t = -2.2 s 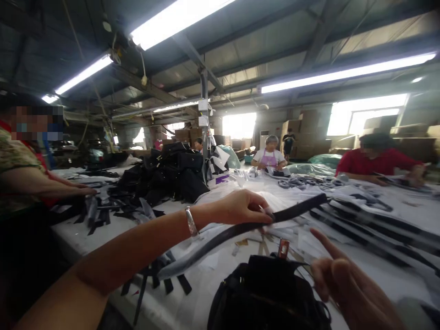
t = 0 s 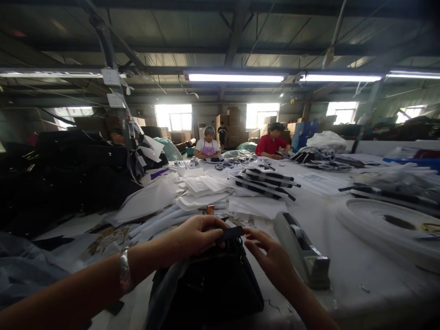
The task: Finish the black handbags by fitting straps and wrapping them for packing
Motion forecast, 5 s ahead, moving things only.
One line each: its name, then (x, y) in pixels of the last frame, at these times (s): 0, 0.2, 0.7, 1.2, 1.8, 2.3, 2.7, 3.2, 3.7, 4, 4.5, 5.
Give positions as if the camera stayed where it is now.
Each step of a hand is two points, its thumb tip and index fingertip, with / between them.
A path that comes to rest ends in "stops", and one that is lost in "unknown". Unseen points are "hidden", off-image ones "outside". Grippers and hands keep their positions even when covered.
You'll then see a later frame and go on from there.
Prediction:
black strap in clear plastic sleeve: (177, 272) (174, 276) (171, 273) (171, 280) (179, 281) (178, 291) (240, 272) (235, 276) (223, 275) (222, 277) (223, 269) (222, 261)
black handbag with gold clasp: (212, 289) (215, 288) (209, 283) (205, 292) (208, 297) (212, 300) (221, 307) (224, 315) (223, 313) (223, 315) (223, 313) (211, 313)
left hand: (230, 233)/(231, 234) (235, 240)/(238, 234) (228, 249)/(231, 239) (234, 256)/(234, 249) (239, 266)/(239, 258) (237, 267)/(245, 256) (232, 274)/(250, 271) (240, 289)/(244, 275) (234, 285)/(236, 272) (234, 285)/(236, 271) (235, 281)/(236, 268) (238, 273)/(230, 261)
right hand: (246, 238)/(241, 228) (239, 249)/(235, 234) (236, 266)/(237, 254) (235, 270)/(238, 253) (234, 273)/(237, 256) (240, 276)/(240, 268) (246, 281)/(245, 277) (251, 282)/(250, 286) (278, 308)/(280, 312) (281, 312)/(282, 317) (270, 290)/(262, 282) (244, 280)/(242, 278)

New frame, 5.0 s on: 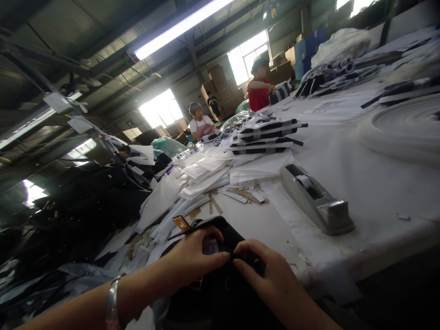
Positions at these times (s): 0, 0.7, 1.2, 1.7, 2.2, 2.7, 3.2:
black strap in clear plastic sleeve: (211, 247) (214, 258) (216, 259) (215, 263) (216, 259) (185, 281) (168, 298)
black handbag with gold clasp: (217, 293) (213, 304) (214, 308) (216, 308) (220, 298) (199, 301) (179, 316)
left hand: (227, 257)/(223, 243) (229, 271)/(225, 241) (228, 267)/(230, 245) (232, 275)/(232, 250) (231, 270)/(227, 227) (182, 277)/(185, 293) outside
right hand: (238, 259)/(237, 257) (237, 270)/(235, 256) (240, 267)/(235, 258) (238, 272)/(237, 257) (238, 265)/(239, 258) (226, 262)/(218, 244) (231, 234)/(207, 224)

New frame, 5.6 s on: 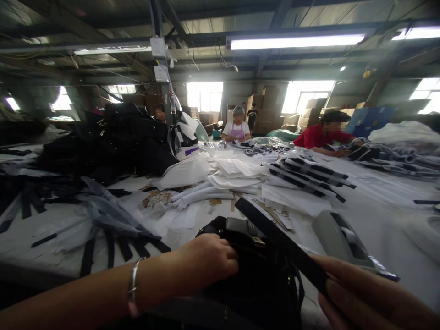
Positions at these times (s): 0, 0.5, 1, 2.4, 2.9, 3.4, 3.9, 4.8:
black strap in clear plastic sleeve: hidden hidden (233, 229) (231, 233) (274, 263) (291, 242) (264, 216) (269, 213)
black handbag with gold clasp: (251, 284) (244, 274) (216, 261) (208, 258) (229, 267) (235, 269) (237, 264) (239, 264)
left hand: (230, 274)/(229, 278) (233, 266)/(243, 253) (226, 209)/(227, 201) (219, 216)/(227, 209) (243, 219)/(242, 210) (254, 225)/(255, 213) (253, 215)/(252, 207) (253, 213)/(252, 205)

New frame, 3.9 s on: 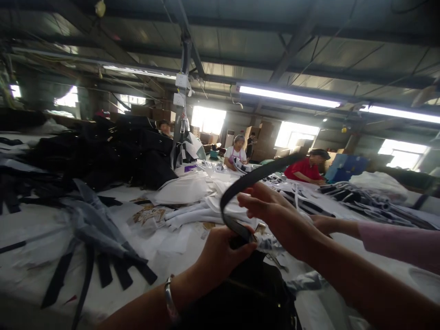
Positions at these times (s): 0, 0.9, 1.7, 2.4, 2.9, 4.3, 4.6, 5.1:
black strap in clear plastic sleeve: (272, 247) (272, 245) (274, 242) (268, 244) (266, 246) (262, 248) (265, 252) (261, 254)
black handbag with gold clasp: (241, 298) (241, 299) (238, 292) (234, 296) (235, 294) (233, 285) stops
left hand: (257, 245)/(256, 237) (257, 243)/(255, 235) (257, 247)/(254, 227) (245, 233)/(242, 224) (252, 236)/(245, 230) (230, 236)/(226, 225) (234, 242)/(230, 229) (231, 243)/(228, 230)
right hand: (239, 198)/(233, 190) (273, 215)/(266, 220) (286, 216)/(282, 212) (256, 225)/(253, 222) (248, 236)/(243, 233) (261, 204)/(270, 215) (249, 223)/(267, 236) (246, 223)/(259, 235)

